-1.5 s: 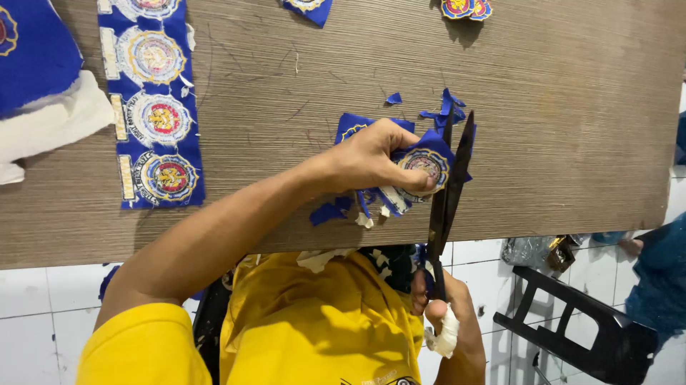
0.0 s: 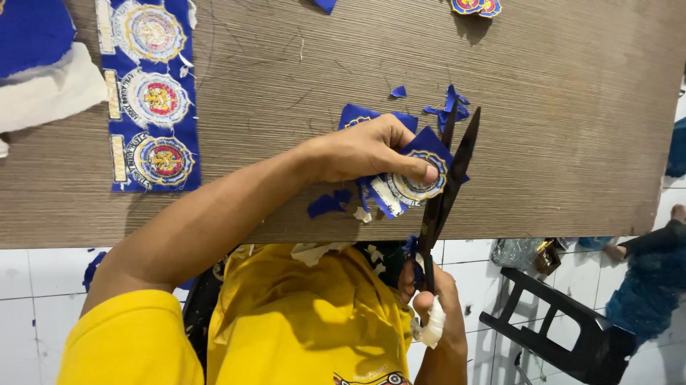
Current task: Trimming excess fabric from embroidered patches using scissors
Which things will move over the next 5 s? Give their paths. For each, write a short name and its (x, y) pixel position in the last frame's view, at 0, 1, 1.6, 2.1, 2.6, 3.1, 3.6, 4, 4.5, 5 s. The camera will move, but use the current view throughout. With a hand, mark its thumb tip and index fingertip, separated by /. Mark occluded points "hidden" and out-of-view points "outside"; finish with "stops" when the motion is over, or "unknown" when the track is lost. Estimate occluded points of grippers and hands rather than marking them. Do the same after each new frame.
large black scissors: (434, 217) (436, 219) (435, 219) (430, 223) (435, 215) (438, 217) (437, 216) (457, 212) (444, 214) (440, 212)
embroidered patch on blue fabric: (414, 174) (409, 175) (406, 175) (393, 179) (405, 181) (414, 186) (412, 185) (421, 169) (423, 137) (422, 122)
left hand: (438, 178)/(414, 185) (432, 184)/(415, 189) (426, 182)/(414, 186) (409, 188)/(392, 186) (435, 175)/(392, 176) (441, 179)/(432, 193) (440, 179)/(429, 191) (437, 175)/(441, 172) (439, 140)/(433, 129) (436, 136)/(434, 124)
right hand: (429, 299)/(409, 285) (439, 309)/(415, 292) (439, 307)/(417, 293) (437, 314)/(420, 297) (437, 303)/(411, 283) (437, 308)/(412, 285) (429, 295)/(413, 279) (429, 269)/(423, 271) (429, 268)/(414, 274) (427, 270)/(413, 278)

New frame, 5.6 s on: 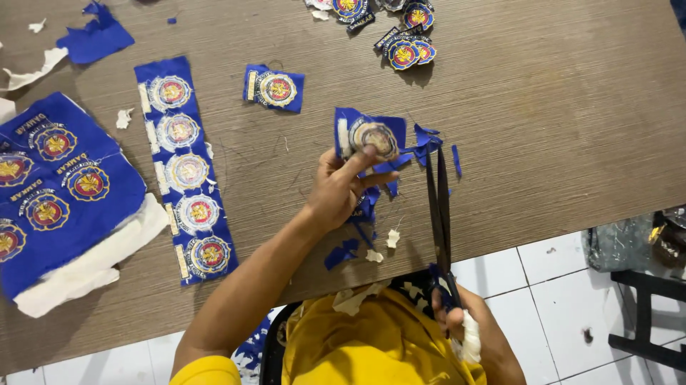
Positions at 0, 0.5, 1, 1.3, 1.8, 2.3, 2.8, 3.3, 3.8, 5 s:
large black scissors: (443, 241) (439, 235) (436, 235) (436, 238) (427, 246) (428, 229) (424, 225) (424, 225) (428, 226) (432, 228)
embroidered patch on blue fabric: (370, 137) (386, 154) (378, 163) (371, 153) (371, 149) (377, 153) (374, 151) (374, 158) (381, 166) (382, 167)
left hand: (371, 150)/(378, 151) (395, 179)/(394, 178) (391, 171)/(392, 160) (388, 162)/(387, 166) (391, 167)/(386, 163) (393, 173)/(392, 174) (392, 171)/(391, 173) (397, 173)/(392, 174) (402, 184)/(398, 186) (401, 188)/(391, 191)
right hand: (461, 315)/(432, 306) (454, 304)/(445, 308) (447, 306)/(445, 308) (438, 301)/(442, 310) (438, 318)/(433, 315) (428, 291)/(430, 296) (434, 292)/(431, 294) (432, 292)/(434, 297) (431, 296)/(430, 296) (441, 301)/(435, 301)

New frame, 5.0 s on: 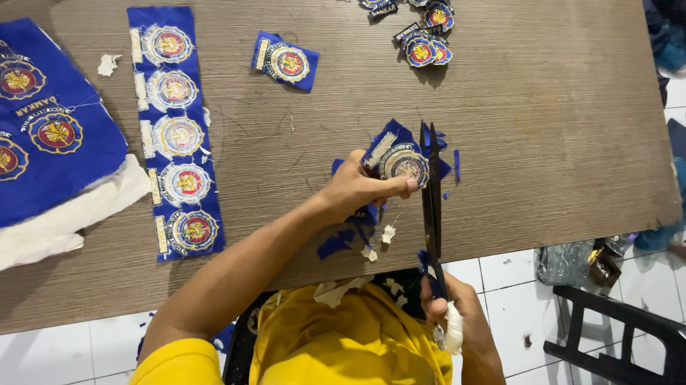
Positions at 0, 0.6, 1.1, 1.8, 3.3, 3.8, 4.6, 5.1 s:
embroidered patch on blue fabric: (400, 159) (399, 158) (399, 165) (401, 167) (396, 170) (404, 173) (397, 138) (411, 144)
left hand: (417, 182)/(404, 184) (406, 184)/(397, 187) (418, 185)/(402, 181) (423, 187)/(409, 187) (414, 179)/(396, 183) (421, 183)/(400, 187) (399, 151)/(390, 140) (407, 158)/(405, 151)
right hand: (439, 299)/(426, 299) (432, 302)/(434, 307) (440, 301)/(419, 293) (430, 296)/(415, 294) (440, 296)/(416, 288) (433, 296)/(416, 289) (453, 312)/(423, 296) (428, 290)/(423, 296)

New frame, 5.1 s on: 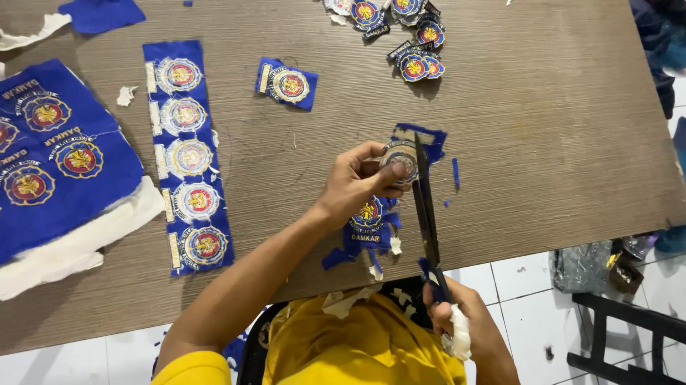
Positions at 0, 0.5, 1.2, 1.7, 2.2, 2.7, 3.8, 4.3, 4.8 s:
embroidered patch on blue fabric: (405, 156) (397, 163) (397, 170) (398, 174) (402, 179) (399, 180) (393, 183) (400, 182) (390, 178)
left hand: (402, 169)/(400, 163) (407, 186)/(402, 165) (404, 193)/(407, 181) (409, 189)/(406, 189) (411, 195)/(412, 193) (411, 193)/(410, 195) (406, 192)/(400, 194) (410, 192)/(406, 183) (399, 172)/(404, 171)
right hand: (431, 298)/(427, 304) (437, 307)/(427, 300) (441, 310)/(428, 302) (445, 314)/(429, 304) (444, 311)/(428, 303) (444, 314)/(423, 302) (444, 322)/(434, 310) (434, 308)/(424, 305) (431, 306)/(434, 310)

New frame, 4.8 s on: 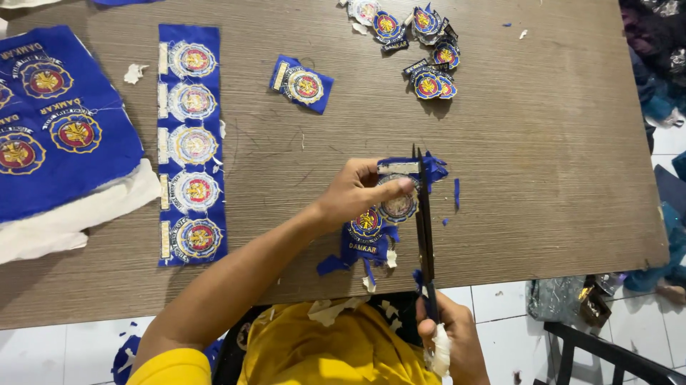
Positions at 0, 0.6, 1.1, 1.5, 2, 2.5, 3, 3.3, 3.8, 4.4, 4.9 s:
large black scissors: (426, 247) (422, 246) (423, 247) (422, 248) (425, 247) (421, 249) (449, 242) (473, 245) (434, 258) stops
embroidered patch on blue fabric: (399, 191) (395, 191) (401, 195) (408, 204) (428, 212) (429, 217) (429, 197) (420, 194) (410, 209) stops
left hand: (409, 186)/(413, 186) (406, 181)/(411, 178) (409, 188)/(403, 181) (409, 194)/(405, 188) (417, 204)/(410, 198) (419, 212)/(394, 216) (412, 194)/(412, 189) (406, 188)/(403, 178) (412, 195)/(407, 170) stops
right hand: (426, 324)/(424, 328) (425, 319)/(422, 325) (432, 330)/(417, 320) (431, 331)/(411, 318) (434, 330)/(411, 316) (430, 329)/(410, 322) (443, 317)/(424, 308) (474, 326)/(439, 307) (456, 343)/(428, 328) (455, 333)/(435, 329) (433, 326)/(433, 326)

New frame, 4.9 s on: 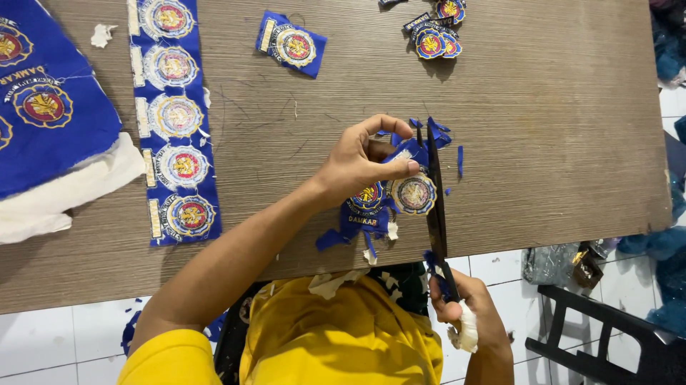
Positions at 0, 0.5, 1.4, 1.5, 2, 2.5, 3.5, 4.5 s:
large black scissors: (437, 228) (437, 225) (435, 220) (435, 220) (434, 218) (488, 182) (466, 231) (436, 220)
embroidered patch on blue fabric: (412, 183) (413, 181) (413, 179) (412, 178) (411, 179) (425, 201) (416, 161) (412, 166)
left hand: (416, 167)/(410, 139) (415, 165)/(408, 138) (416, 164)/(410, 133) (415, 164)/(410, 132) (415, 164)/(409, 132) (421, 189)/(425, 173) (416, 161)/(420, 151) (422, 178)/(421, 177)
right hand: (437, 298)/(436, 298) (449, 299)/(435, 297) (447, 298)/(433, 292) (442, 296)/(433, 292) (437, 291)/(436, 295) (451, 244)/(436, 236) (477, 314)/(437, 286) (450, 300)/(426, 290)

